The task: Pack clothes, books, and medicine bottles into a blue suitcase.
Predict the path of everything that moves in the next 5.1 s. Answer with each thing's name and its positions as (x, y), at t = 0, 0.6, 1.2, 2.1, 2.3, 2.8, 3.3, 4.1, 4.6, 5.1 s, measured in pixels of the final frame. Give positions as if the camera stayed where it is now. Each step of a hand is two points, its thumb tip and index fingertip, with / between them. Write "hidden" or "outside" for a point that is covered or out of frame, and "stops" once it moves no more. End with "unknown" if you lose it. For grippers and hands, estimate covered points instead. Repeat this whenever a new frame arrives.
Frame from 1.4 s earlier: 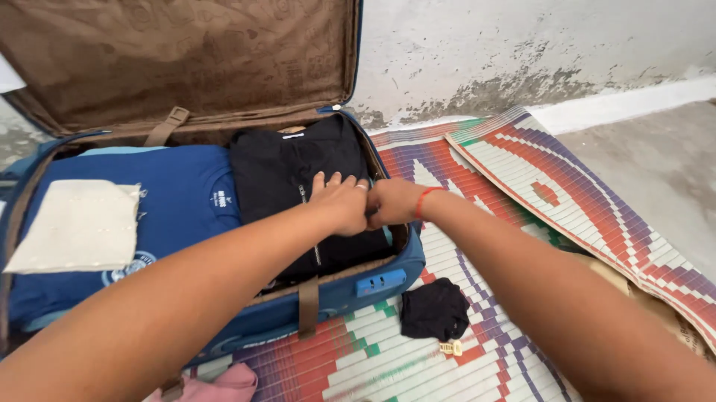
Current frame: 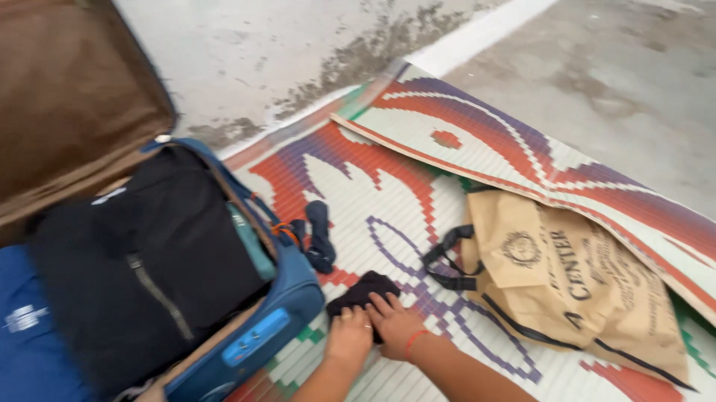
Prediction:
small black cloth: (365, 294) (363, 259) (219, 327) hidden hidden hidden hidden hidden hidden hidden
navy blue socks: (318, 237) (318, 237) (318, 237) (318, 237) (318, 237) (317, 221) (311, 219) (303, 216) (295, 204) (282, 182)
left hand: (362, 330)/(361, 311) (356, 266)/(358, 250) (224, 340)/(228, 320) (238, 269)/(253, 298) (280, 218)/(280, 224) (340, 254)/(340, 238) (331, 245)/(329, 235) (326, 234)/(328, 231) (309, 208)/(313, 198) (275, 206)/(247, 162)
right hand: (384, 349)/(369, 305) (366, 257)/(364, 237) (254, 320)/(246, 309) (260, 242)/(254, 241) (308, 209)/(303, 208) (308, 280)/(303, 271) (310, 280)/(308, 270) (304, 237)/(296, 213) (310, 220)/(305, 214) (307, 172)/(289, 162)

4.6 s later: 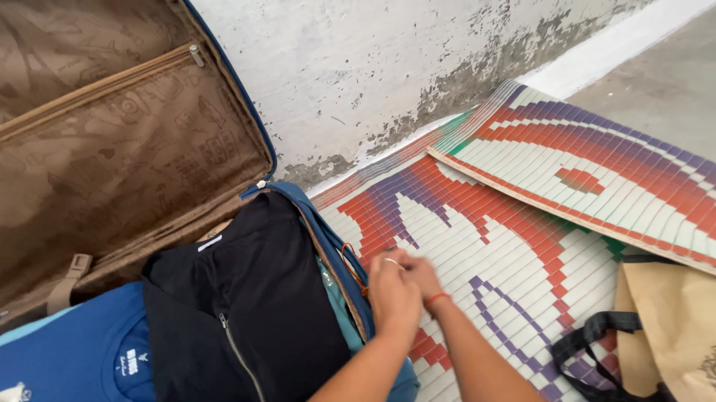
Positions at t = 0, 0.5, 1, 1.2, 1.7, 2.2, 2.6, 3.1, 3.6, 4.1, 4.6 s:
navy blue socks: (387, 268) (384, 270) (296, 379) outside (356, 389) hidden hidden hidden hidden hidden hidden
left hand: (401, 270)/(405, 257) (373, 285)/(346, 234) (283, 400)/(271, 359) outside/(295, 392) (343, 397)/(346, 390) outside outside outside outside outside outside
right hand: (394, 270)/(389, 262) (417, 254)/(395, 239) (327, 372)/(311, 347) (336, 398)/(321, 372) (373, 370)/(379, 371) (369, 392)/(382, 383) (316, 393)/(335, 397) outside outside outside outside

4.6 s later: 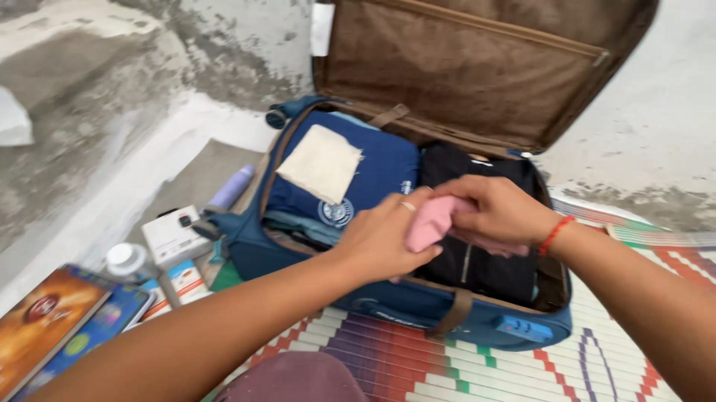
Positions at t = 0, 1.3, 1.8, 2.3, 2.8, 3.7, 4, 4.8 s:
pink cloth: (439, 221) hidden (455, 280) hidden hidden hidden hidden (551, 257)
tan printed tote bag: outside outside outside outside outside outside outside (523, 192)
left hand: (434, 248)/(426, 196) (478, 286)/(456, 305) (496, 266)/(508, 236) (515, 250)/(532, 229) outside outside outside (512, 137)/(536, 113)
right hand: (456, 215)/(436, 195) (472, 303)/(476, 310) (471, 295)/(465, 301) (515, 262)/(512, 257) outside outside outside (638, 107)/(620, 107)

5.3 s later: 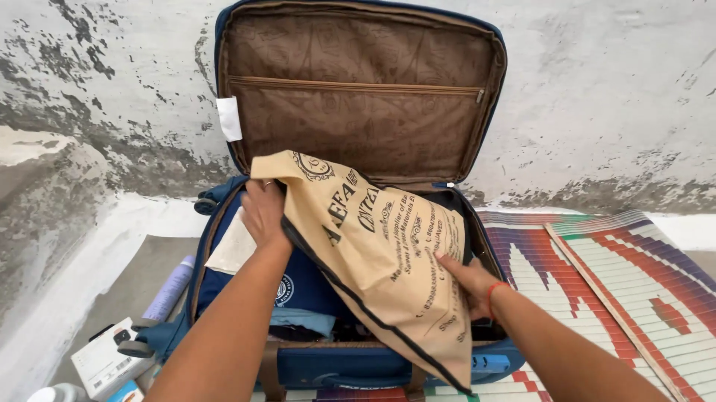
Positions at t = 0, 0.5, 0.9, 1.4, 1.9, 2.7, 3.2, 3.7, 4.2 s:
tan printed tote bag: (375, 257) (390, 259) (391, 261) (401, 264) (394, 266) (385, 280) (383, 283) (389, 286) (385, 273)
left hand: (290, 189)/(274, 176) (287, 195)/(294, 200) (275, 202)/(291, 203) (396, 168)/(379, 153) (397, 275)/(375, 245) (395, 231)/(373, 209) (368, 231)/(356, 219) (385, 248)/(366, 229) (361, 347)/(362, 268)
right hand: (435, 256)/(478, 258) (457, 248)/(462, 221) (494, 257)/(486, 238) (500, 262)/(492, 244) (446, 243)/(475, 223) (406, 250)/(424, 217) (407, 249)/(426, 215) (409, 260)/(421, 215) (421, 334)/(414, 263)

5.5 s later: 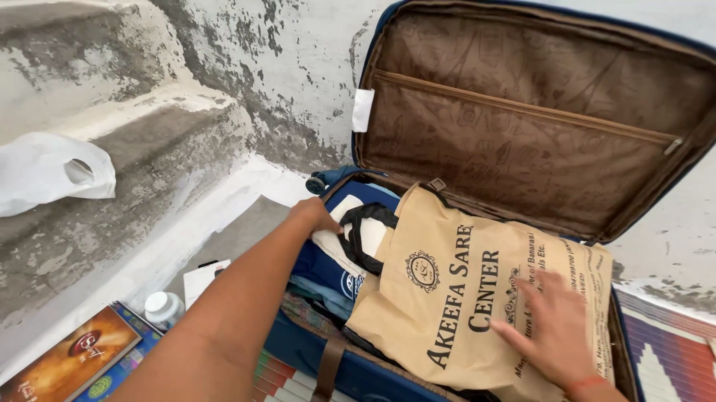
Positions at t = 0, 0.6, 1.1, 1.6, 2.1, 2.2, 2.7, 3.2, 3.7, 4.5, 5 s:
folded cream cloth: (349, 232) (473, 225) (524, 259) (569, 240) (481, 237) (486, 210) (488, 151) (487, 156) (434, 151) (513, 106) hidden
metal zipper pull: (672, 146) (672, 146) (672, 146) (672, 146) (672, 146) (672, 146) (639, 154) (619, 148) (474, 108) stops
left hand: (339, 228)/(318, 218) (469, 257)/(479, 241) (399, 318)/(416, 268) (431, 308)/(424, 264) (482, 217)/(483, 219) (487, 193)/(484, 187) (484, 151)/(485, 143) (481, 155)/(483, 152) (428, 143)/(428, 142) (491, 149)/(502, 142) (492, 167)/(504, 155)
right hand: (495, 325)/(520, 280) (490, 222)/(454, 232) (531, 250)/(535, 242) (591, 227)/(586, 225) (548, 210)/(555, 209) (578, 187)/(596, 178) (640, 168)/(650, 163) (630, 158)/(636, 161) (441, 118)/(432, 119) (536, 136)/(531, 123) (504, 160)/(510, 169)

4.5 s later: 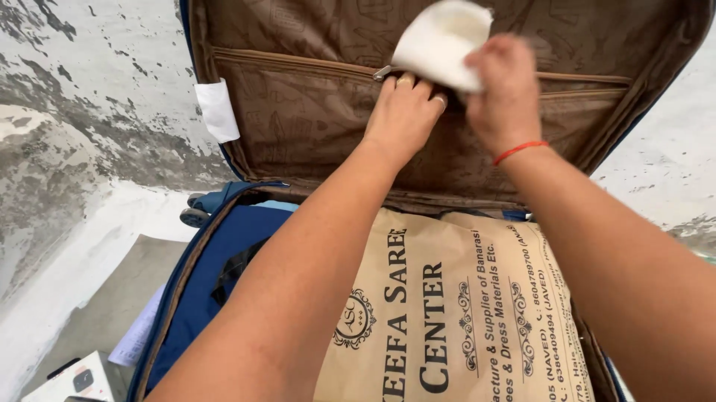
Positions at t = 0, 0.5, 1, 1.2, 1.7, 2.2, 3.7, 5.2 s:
metal zipper pull: (383, 73) (383, 73) (383, 73) (383, 73) (356, 41) (523, 44) hidden hidden
left hand: (424, 113)/(437, 101) (429, 143)/(442, 122) (337, 126)/(353, 79) (319, 148)/(331, 89) (327, 167)/(343, 115) (329, 176)/(350, 125) outside outside
right hand: (483, 87)/(473, 67) (443, 122)/(453, 132) (416, 103)/(421, 68) (379, 130)/(363, 69) (369, 50)/(379, 55) (546, 48)/(544, 41) outside outside

